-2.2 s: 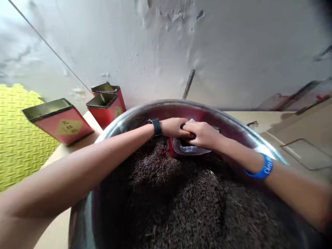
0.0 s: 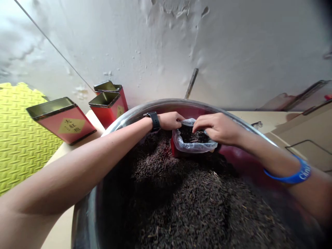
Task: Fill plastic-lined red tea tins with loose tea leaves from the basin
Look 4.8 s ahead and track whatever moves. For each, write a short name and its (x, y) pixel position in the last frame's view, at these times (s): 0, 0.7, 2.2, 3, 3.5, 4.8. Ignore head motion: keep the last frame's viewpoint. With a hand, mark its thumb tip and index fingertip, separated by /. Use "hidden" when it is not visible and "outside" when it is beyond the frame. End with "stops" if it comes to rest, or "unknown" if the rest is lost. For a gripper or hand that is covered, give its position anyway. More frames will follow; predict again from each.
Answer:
right hand: (206, 131)/(191, 136) (206, 134)/(187, 135) (170, 195)/(161, 170) (183, 133)/(181, 128) (198, 129)/(186, 130) (185, 137)/(182, 132)

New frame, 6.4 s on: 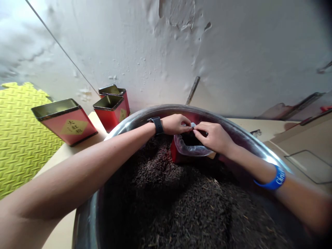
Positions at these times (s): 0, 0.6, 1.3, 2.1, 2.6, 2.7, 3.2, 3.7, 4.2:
clear plastic liner bag: (193, 144) (193, 144) (194, 144) (194, 144) (191, 144) (197, 136) (195, 140) (195, 141) (195, 147)
left hand: (192, 129)/(190, 131) (190, 132)/(188, 133) (191, 131)/(191, 131) (192, 132)/(191, 132) (188, 132)/(192, 131) (187, 130)/(193, 130) (185, 130)/(191, 131) (183, 131)/(193, 127) (182, 132)/(193, 129)
right hand: (195, 131)/(193, 133) (197, 132)/(196, 133) (196, 131)/(193, 131) (197, 129)/(192, 131) (193, 137)/(190, 136) (180, 171)/(173, 163) (184, 227)/(165, 187) (182, 210)/(176, 198) (195, 138)/(189, 129)

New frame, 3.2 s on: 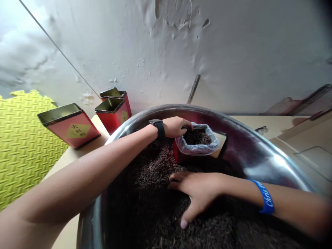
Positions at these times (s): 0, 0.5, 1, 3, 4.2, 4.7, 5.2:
clear plastic liner bag: (197, 140) (197, 141) (197, 147) (194, 147) (195, 143) stops
right hand: (187, 229)/(168, 189) (185, 212)/(179, 199) (196, 139)/(190, 130) (186, 142)/(184, 132) (210, 137)/(191, 136) (211, 135)/(193, 134) (210, 135)/(193, 134)

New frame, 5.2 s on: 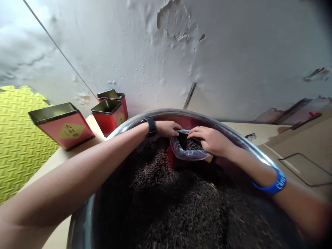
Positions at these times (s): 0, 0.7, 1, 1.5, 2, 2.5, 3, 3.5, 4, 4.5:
clear plastic liner bag: (190, 147) (189, 147) (192, 145) (192, 143) (190, 146) (192, 145) (192, 145) (195, 138) (197, 136) (201, 130)
left hand: (177, 136)/(183, 135) (178, 135)/(183, 134) (178, 135)/(184, 134) (178, 135)/(184, 134) (178, 136)/(183, 134) (185, 127)/(174, 140) (181, 132)/(177, 139) (186, 128)/(182, 129) (183, 125)/(185, 125) (185, 117)/(188, 118)
right hand: (204, 140)/(188, 138) (200, 145)/(185, 148) (188, 238)/(167, 201) (183, 190)/(183, 186) (209, 139)/(190, 140) (213, 139)/(196, 144) (198, 132)/(195, 135) (204, 127)/(204, 122) (206, 128)/(203, 124) (212, 121)/(206, 117)

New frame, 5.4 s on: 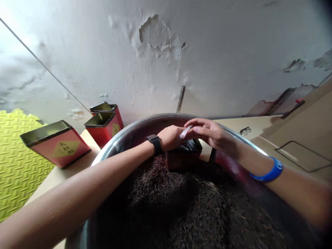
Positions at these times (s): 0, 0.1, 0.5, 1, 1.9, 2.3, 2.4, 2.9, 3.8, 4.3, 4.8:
red tea tin with plastic liner: (184, 156) (184, 156) (184, 156) (184, 156) (184, 156) (180, 151) stops
black tin lid with gold inside: (206, 152) (206, 152) (206, 152) (206, 152) (206, 152) (206, 152) (206, 152) (203, 145) hidden (199, 128) (197, 133)
clear plastic liner bag: (188, 138) (188, 137) (191, 139) (179, 142) (183, 137) (176, 135) (177, 134) (180, 132) (182, 138) stops
left hand: (189, 138)/(188, 139) (186, 137)/(190, 138) (192, 138)/(194, 138) (188, 150)/(192, 132) (186, 139)/(182, 138) (178, 128)/(173, 132) (177, 126)/(173, 130) (182, 133)/(181, 124) (173, 131)/(171, 132) (172, 131)/(173, 133) (172, 134)/(172, 134)
right hand: (195, 127)/(187, 125) (198, 124)/(190, 121) (185, 141)/(189, 142) (186, 140)/(177, 138) (192, 127)/(189, 127) (205, 135)/(209, 137) (206, 138)/(209, 139) (196, 143)/(198, 145) (198, 133)/(188, 125) (195, 135)/(185, 123) (198, 136)/(185, 125)

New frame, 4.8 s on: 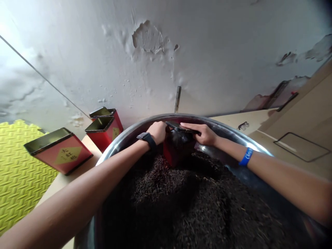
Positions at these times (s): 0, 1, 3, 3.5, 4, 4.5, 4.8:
red tea tin with plastic liner: (178, 148) (173, 149) hidden (276, 147) stops
black tin lid with gold inside: (183, 129) (176, 137) hidden (287, 140) stops
empty red tea tin: (103, 133) (103, 133) (103, 133) (103, 133) (100, 140) (95, 117) (168, 111)
left hand: (170, 134)/(170, 134) (173, 134)/(169, 138) (230, 152)/(234, 140) (205, 150)/(210, 143) unknown
right hand: (196, 135)/(182, 125) (184, 141)/(178, 137) unknown

